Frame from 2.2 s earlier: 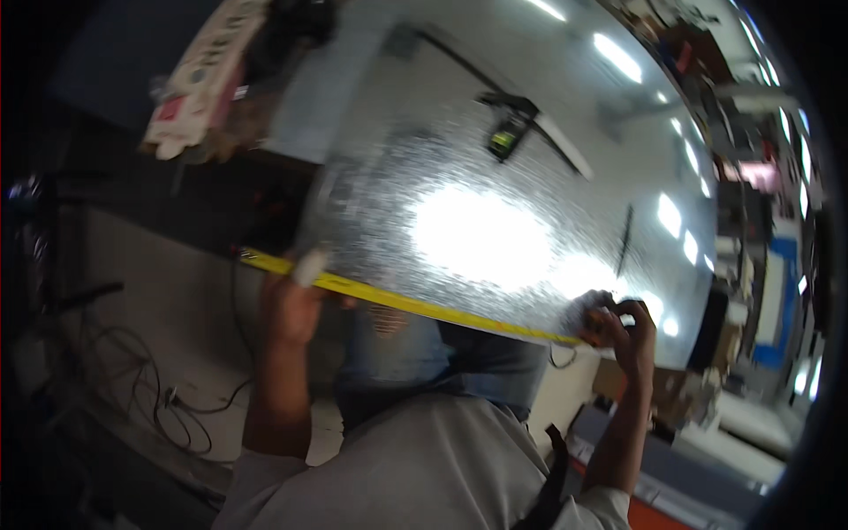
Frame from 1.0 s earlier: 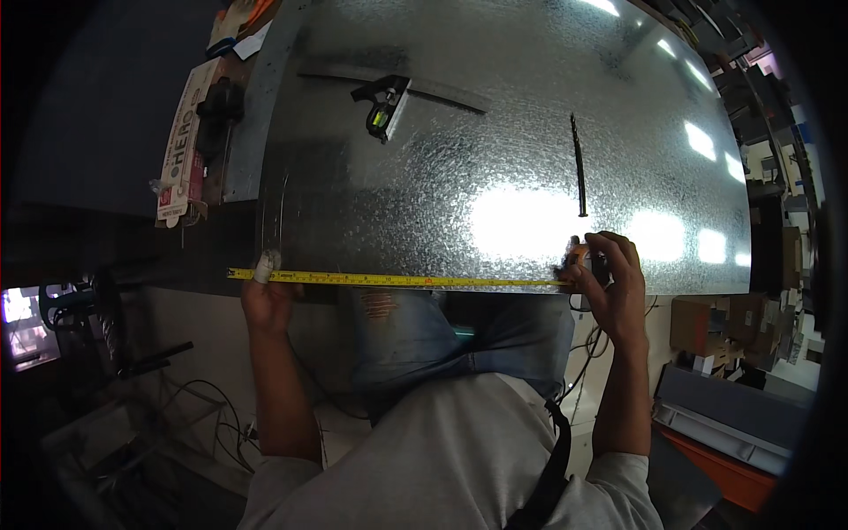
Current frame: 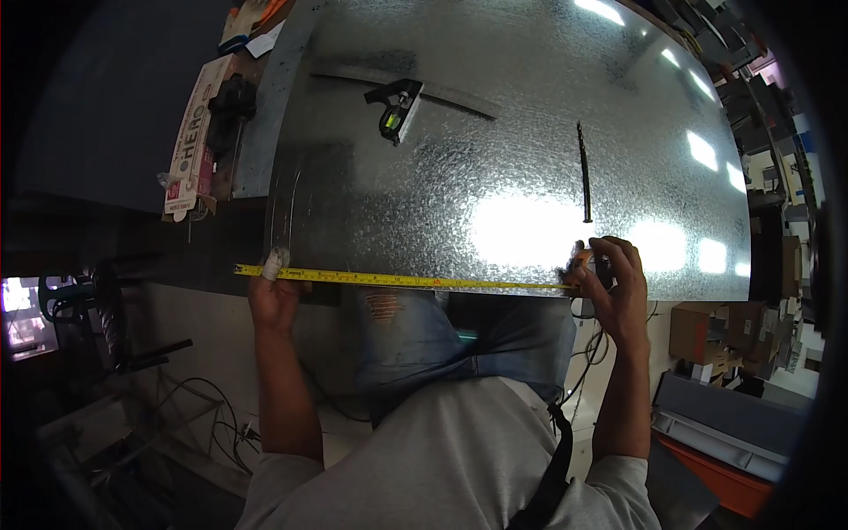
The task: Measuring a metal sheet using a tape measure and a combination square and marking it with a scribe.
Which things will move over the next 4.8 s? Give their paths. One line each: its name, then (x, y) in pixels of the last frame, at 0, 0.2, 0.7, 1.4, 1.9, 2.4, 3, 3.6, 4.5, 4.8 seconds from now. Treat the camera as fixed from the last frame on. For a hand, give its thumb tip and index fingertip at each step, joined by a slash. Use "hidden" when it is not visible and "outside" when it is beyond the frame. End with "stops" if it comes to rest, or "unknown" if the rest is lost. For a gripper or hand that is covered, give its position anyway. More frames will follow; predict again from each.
orange tape measure with yellow blade: (586, 269) (586, 269) (587, 269) (587, 269) (583, 275) (588, 271) (585, 271) (584, 272) (564, 272) (563, 272)
left hand: (270, 256)/(280, 251) (271, 256)/(280, 251) (271, 257)/(278, 250) (270, 257)/(279, 250) (280, 253)/(292, 242) (273, 252)/(290, 240) (280, 255)/(295, 238) (285, 258)/(299, 243) (291, 254)/(307, 242) (294, 255)/(309, 242)
right hand: (585, 271)/(597, 245) (585, 270)/(597, 245) (585, 271)/(597, 245) (584, 271)/(597, 243) (590, 297)/(592, 247) (610, 293)/(605, 247) (611, 298)/(607, 244) (609, 297)/(606, 246) (618, 298)/(611, 250) (621, 297)/(613, 251)

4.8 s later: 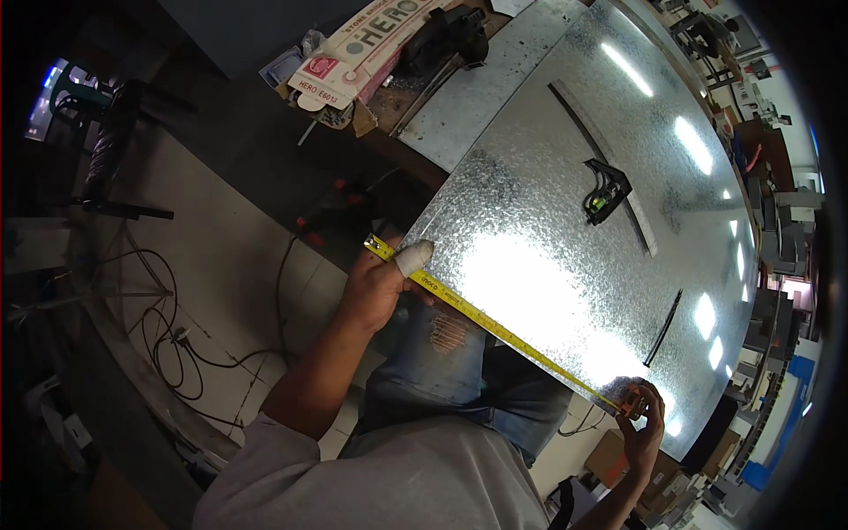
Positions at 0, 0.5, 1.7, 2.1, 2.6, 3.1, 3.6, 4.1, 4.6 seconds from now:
long nail-like metal scribe: (664, 329) (664, 329) (664, 329) (664, 329) (664, 329) (664, 329) (655, 327) (695, 336) (638, 328)
left hand: (421, 247)/(437, 240) (426, 248)/(438, 246) (428, 249)/(441, 250) (429, 248)/(444, 249) (425, 250)/(441, 249) (397, 242)/(407, 230) (382, 232)/(389, 220) (377, 230)/(384, 221) (364, 224)/(378, 216)
right hand: (622, 422)/(640, 388) (621, 424)/(639, 390) (619, 429)/(647, 382) (617, 432)/(648, 381) (615, 432)/(648, 381) (662, 321)/(673, 309) (670, 321)/(668, 313) (695, 346)/(699, 335) (621, 332)/(616, 338)

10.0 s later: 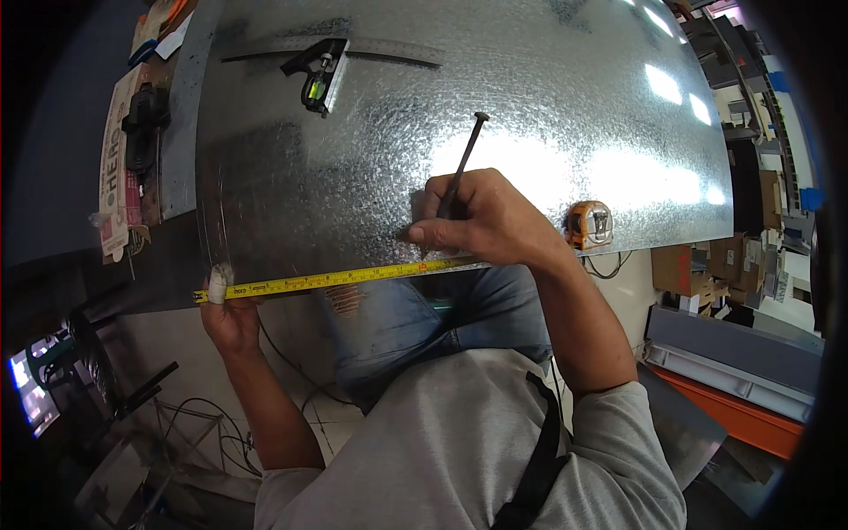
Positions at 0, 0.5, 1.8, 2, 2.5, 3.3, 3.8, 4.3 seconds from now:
long nail-like metal scribe: (456, 180) (456, 180) (455, 185) (454, 189) (485, 173) (471, 195) (469, 195) (463, 203)
right hand: (415, 235)/(436, 234) (414, 234)/(435, 234) (416, 242)/(436, 235) (420, 248)/(441, 242) (421, 213)/(434, 215) (421, 243)/(433, 242) (422, 246)/(433, 243) (429, 236)/(440, 230)

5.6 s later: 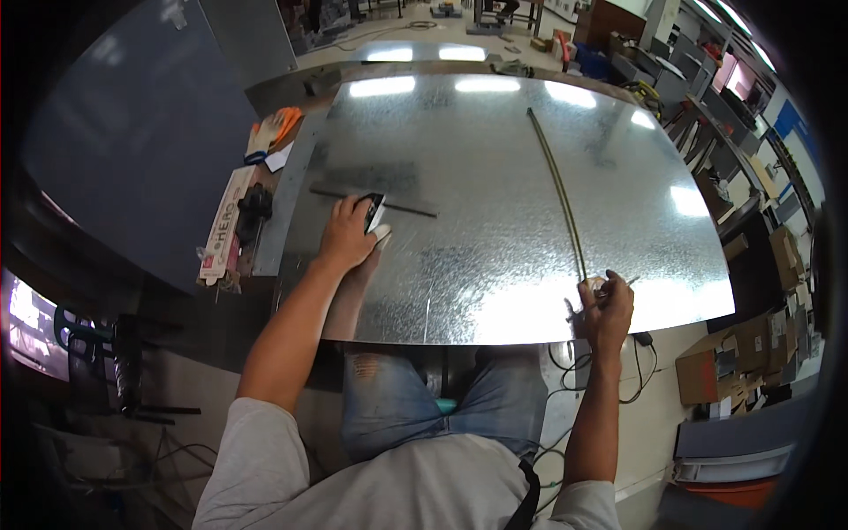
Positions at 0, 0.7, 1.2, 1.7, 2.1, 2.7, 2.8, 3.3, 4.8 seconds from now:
long nail-like metal scribe: (613, 289) (515, 410) (466, 412) (411, 413) (393, 408) (456, 416) (455, 416) (422, 405) (457, 370)
combination square with black head and steel rule: (372, 209) (387, 271) (396, 290) (393, 350) (401, 363) (417, 363) (418, 364) (390, 368) (399, 355)
left hand: (380, 228)/(365, 197) (408, 328)/(381, 291) (421, 338)/(388, 291) (396, 378)/(387, 356) (389, 364)/(390, 342) (386, 373)/(386, 325) (347, 325)/(331, 277) (359, 376)/(390, 325) (381, 367)/(409, 323)
right hand: (585, 289)/(607, 278) (484, 404)/(505, 391) (439, 407)/(447, 406) (380, 408)/(380, 386) (404, 412)/(394, 417) (424, 396)/(399, 414) (422, 397)/(400, 415) (387, 398)/(373, 416) (434, 357)/(432, 350)

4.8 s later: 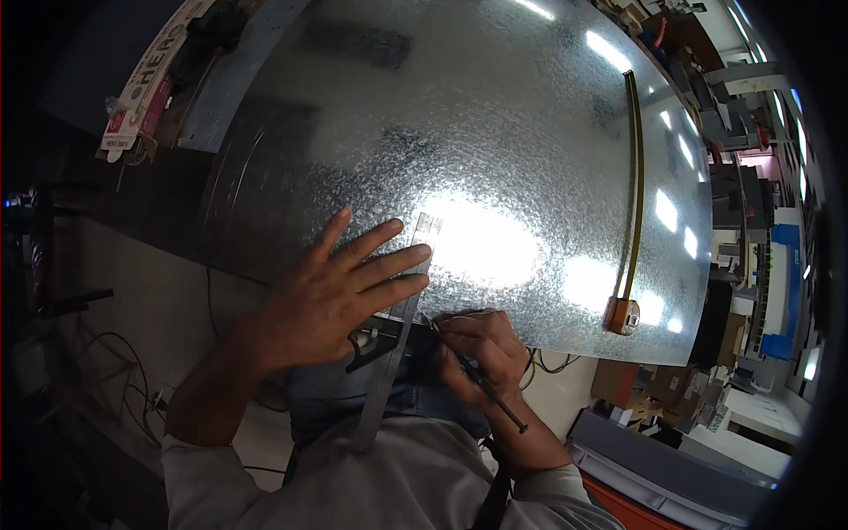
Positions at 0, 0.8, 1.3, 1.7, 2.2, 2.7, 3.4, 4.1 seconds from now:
long nail-like metal scribe: (478, 378) (475, 377) (498, 327) (493, 317) (491, 365) (486, 368) (474, 381) (463, 381)
right hand: (445, 344)/(449, 338) (444, 344)/(448, 339) (453, 292)/(452, 279) (439, 294)/(441, 284) (452, 333)/(459, 329) (448, 332)/(454, 333) (444, 342)/(450, 341) (437, 347)/(443, 341)

